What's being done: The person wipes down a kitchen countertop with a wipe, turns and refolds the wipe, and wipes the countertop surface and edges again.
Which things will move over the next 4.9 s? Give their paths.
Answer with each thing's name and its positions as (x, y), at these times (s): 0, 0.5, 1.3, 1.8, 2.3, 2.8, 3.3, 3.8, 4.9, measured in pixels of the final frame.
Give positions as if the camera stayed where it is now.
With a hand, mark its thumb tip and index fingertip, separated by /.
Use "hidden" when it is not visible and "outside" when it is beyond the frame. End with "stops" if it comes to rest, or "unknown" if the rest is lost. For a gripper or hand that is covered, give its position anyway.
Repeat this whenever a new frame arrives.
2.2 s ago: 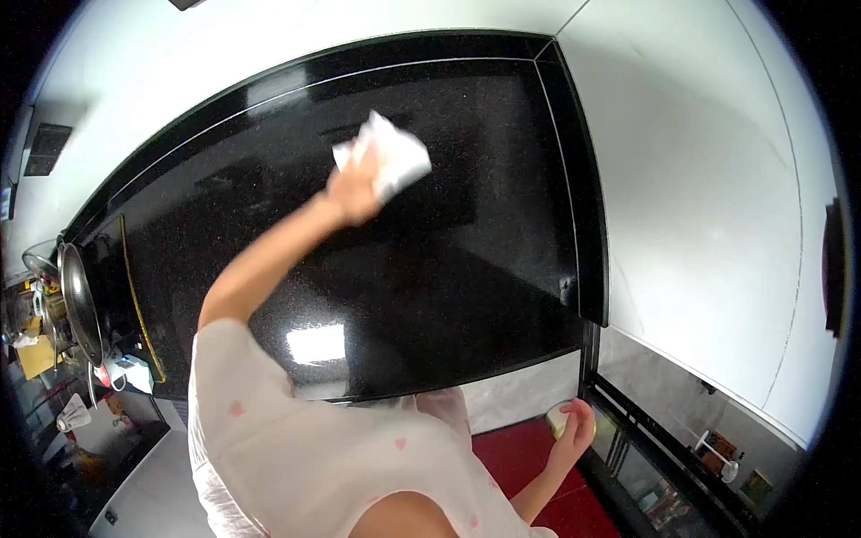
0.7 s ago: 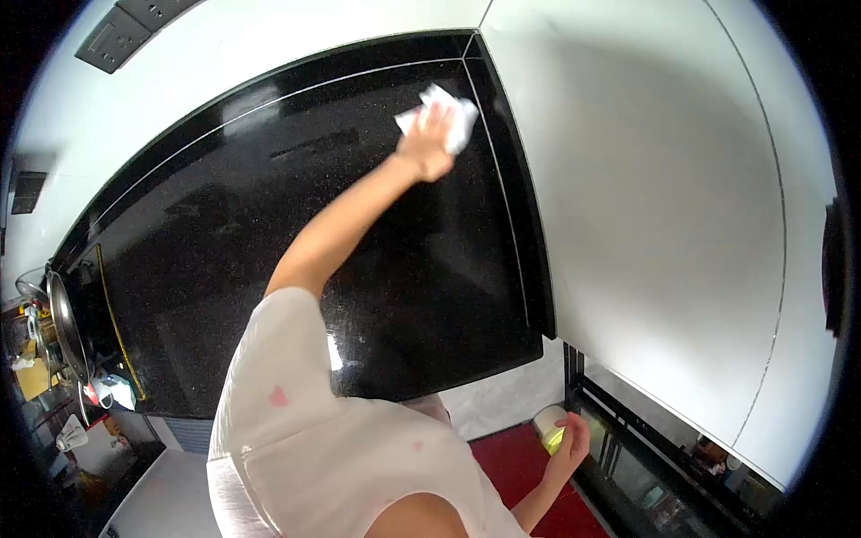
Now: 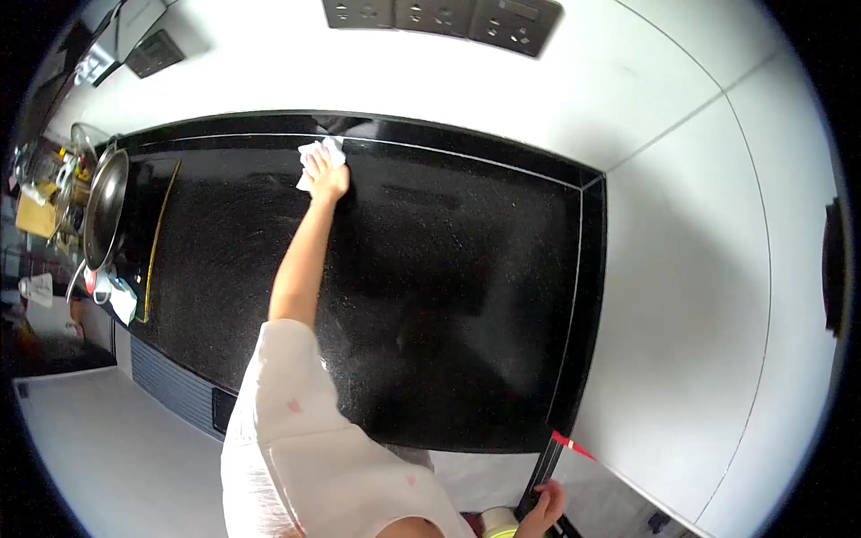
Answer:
white cleaning wipe: (320, 163) (448, 168) (568, 197) (563, 253) (566, 243) (532, 338) (554, 233) (491, 372) (540, 301)
left hand: (341, 164)/(322, 147) (470, 178)/(450, 155) (577, 212)/(581, 191) (553, 272)/(580, 254) (558, 260)/(578, 242) (513, 357)/(549, 340) (554, 258)/(570, 233) (477, 385)/(503, 372) (536, 324)/(551, 296)
right hand: (548, 490)/(549, 482) (546, 495)/(550, 485) (552, 507)/(552, 500) (545, 509)/(545, 504) (539, 516)/(542, 510) (531, 521)/(533, 512) (513, 536)/(517, 529) outside/(502, 536) outside

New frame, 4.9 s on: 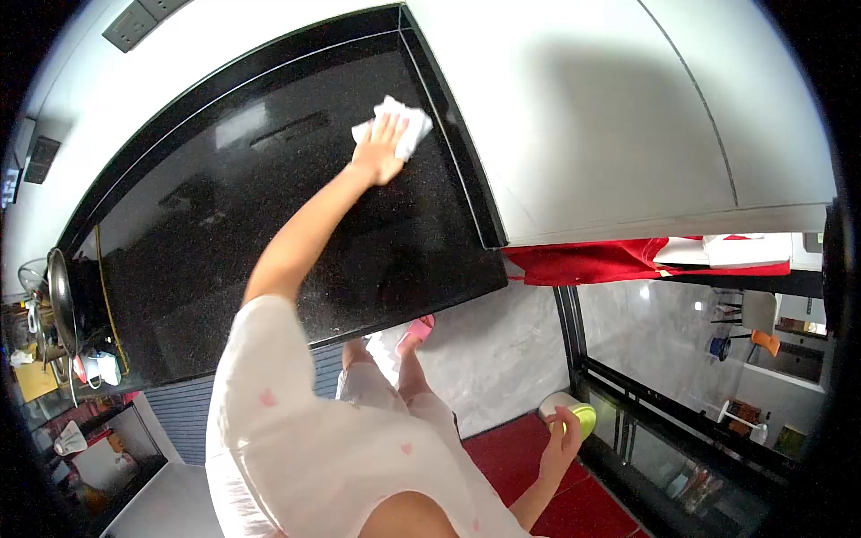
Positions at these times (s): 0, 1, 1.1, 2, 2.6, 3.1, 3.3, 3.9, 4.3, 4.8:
white cleaning wipe: (394, 128) (395, 121) (403, 178) (405, 137) (301, 74) (359, 265) (323, 148) (384, 39) (401, 91) (450, 239)
left hand: (404, 150)/(405, 118) (397, 151)/(411, 122) (399, 210)/(424, 180) (405, 167)/(427, 133) (306, 89)/(318, 66) (336, 295)/(378, 278) (315, 172)/(341, 150) (397, 40)/(397, 27) (417, 106)/(410, 87) (451, 268)/(464, 245)
right hand: (560, 420)/(558, 410) (489, 402)/(486, 390) (481, 400)/(479, 388) (440, 378)/(437, 367) (432, 366)/(429, 354) (456, 385)/(454, 373) (466, 385)/(464, 374) (486, 401)/(485, 391) (491, 390)/(487, 380) (540, 414)/(538, 401)

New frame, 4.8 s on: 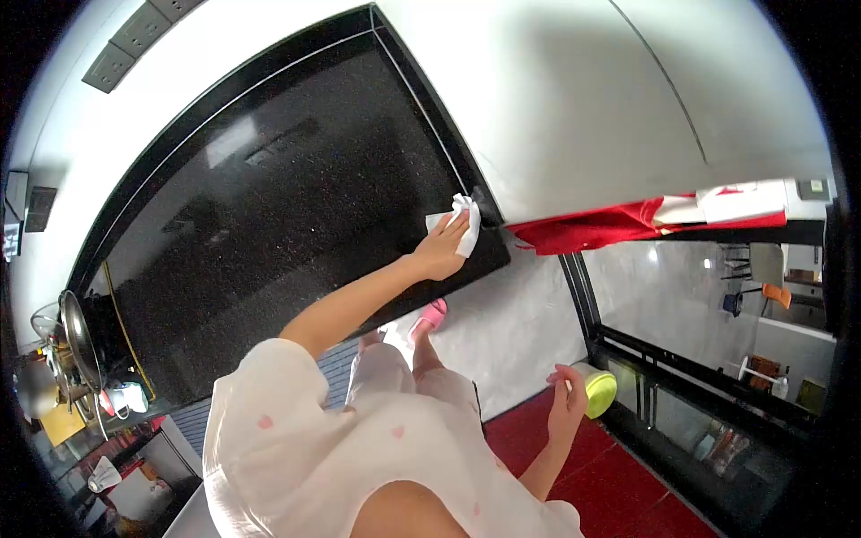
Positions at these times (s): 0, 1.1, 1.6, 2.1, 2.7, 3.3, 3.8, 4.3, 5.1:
white cleaning wipe: (456, 225) (490, 261) (374, 319) (402, 185) (440, 257) (380, 106) (404, 223) (316, 95) (305, 69)
left hand: (460, 252)/(470, 228) (477, 283)/(505, 262) (357, 350)/(387, 320) (408, 219)/(417, 191) (426, 284)/(450, 253) (400, 121)/(391, 97) (397, 254)/(419, 219) (331, 119)/(327, 96) (323, 70)/(315, 54)
right hand: (562, 380)/(558, 368) (565, 410)/(562, 399) (528, 414)/(527, 404) (529, 423)/(528, 412) (537, 410)/(535, 400) (544, 408)/(542, 400) (514, 381)/(511, 370) (484, 377)/(480, 367) (469, 379)/(465, 367)

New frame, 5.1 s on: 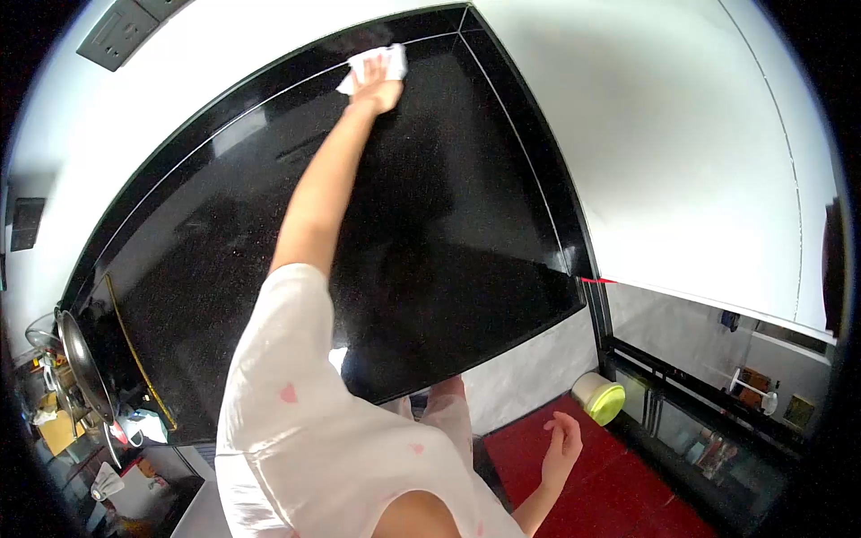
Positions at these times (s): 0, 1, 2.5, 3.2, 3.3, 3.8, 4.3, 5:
white cleaning wipe: (374, 69) (392, 78) (369, 302) (485, 217) (471, 167) (539, 252) (229, 264) (149, 302)
left hand: (400, 73)/(386, 52) (418, 95)/(414, 64) (374, 321)/(382, 288) (498, 244)/(509, 212) (489, 187)/(487, 155) (541, 284)/(555, 241) (243, 274)/(228, 256) (146, 296)/(147, 291)
right hand: (559, 425)/(556, 415) (554, 427)/(552, 417) (529, 426)/(523, 418) (596, 421)/(594, 412) (603, 419)/(601, 410) (628, 398)/(624, 389) (539, 381)/(526, 372) (402, 408)/(397, 386)

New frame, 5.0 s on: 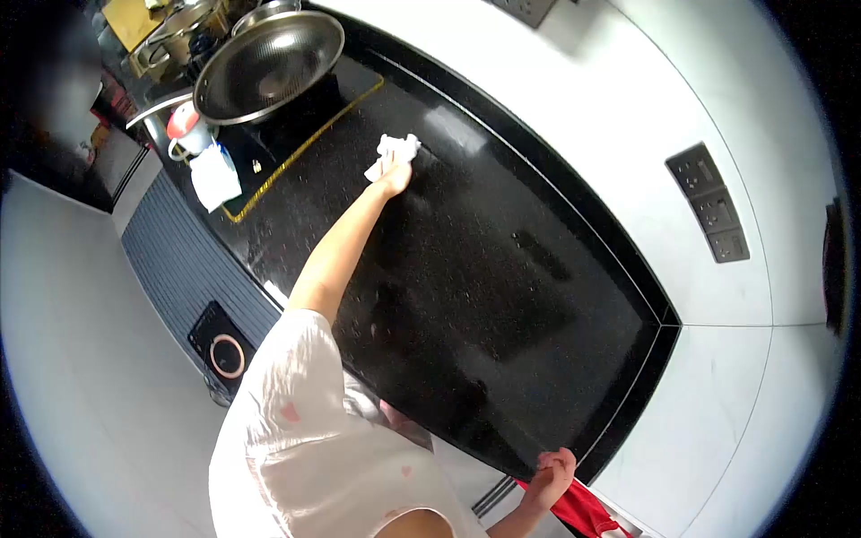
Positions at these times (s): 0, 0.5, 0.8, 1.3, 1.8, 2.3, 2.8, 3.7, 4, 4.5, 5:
white cleaning wipe: (393, 155) (396, 68) (400, 63) (419, 67) (417, 76) (425, 77) (404, 62) (554, 173) (500, 126) (596, 216) (524, 156)
left hand: (407, 154)/(399, 147) (399, 59)/(407, 64) (408, 47)/(418, 53) (444, 59)/(430, 60) (441, 77)/(429, 79) (435, 80)/(429, 80) (425, 66)/(420, 64) (565, 186)/(559, 179) (508, 133)/(502, 131) (602, 229)/(596, 223) (533, 162)/(528, 157)
right hand: (557, 461)/(562, 449) (506, 411)/(508, 401) (493, 421)/(495, 412) (504, 428)/(506, 419) (502, 430)/(504, 422) (496, 428)/(497, 421) (493, 418)/(493, 410) (545, 459)/(547, 451) (563, 461)/(564, 453) (564, 471)/(566, 463) (566, 458)/(568, 450)

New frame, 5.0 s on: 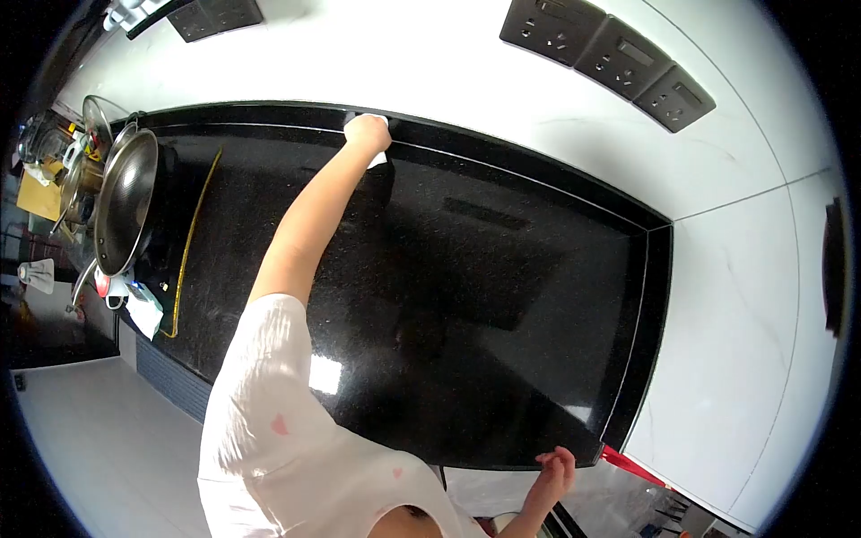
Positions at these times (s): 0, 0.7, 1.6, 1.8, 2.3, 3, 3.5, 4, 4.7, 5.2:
white cleaning wipe: (370, 136) (473, 163) (488, 170) (424, 126) (559, 198) (528, 237) (441, 160) (516, 168) (476, 149) (600, 197)
left hand: (381, 136)/(378, 133) (487, 160)/(477, 152) (503, 159)/(490, 155) (442, 136)/(430, 130) (576, 205)/(574, 192) (536, 225)/(536, 219) (460, 145)/(449, 155) (536, 179)/(526, 171) (499, 159)/(489, 155) (613, 207)/(606, 199)
right hand: (556, 457)/(557, 447) (586, 472)/(586, 462) (603, 473)/(604, 465) (604, 467)/(603, 460) (576, 503)/(579, 493) (604, 486)/(606, 478) (622, 474)/(621, 466) (616, 473)/(616, 465) (612, 465)/(613, 456) (616, 487)/(617, 481)

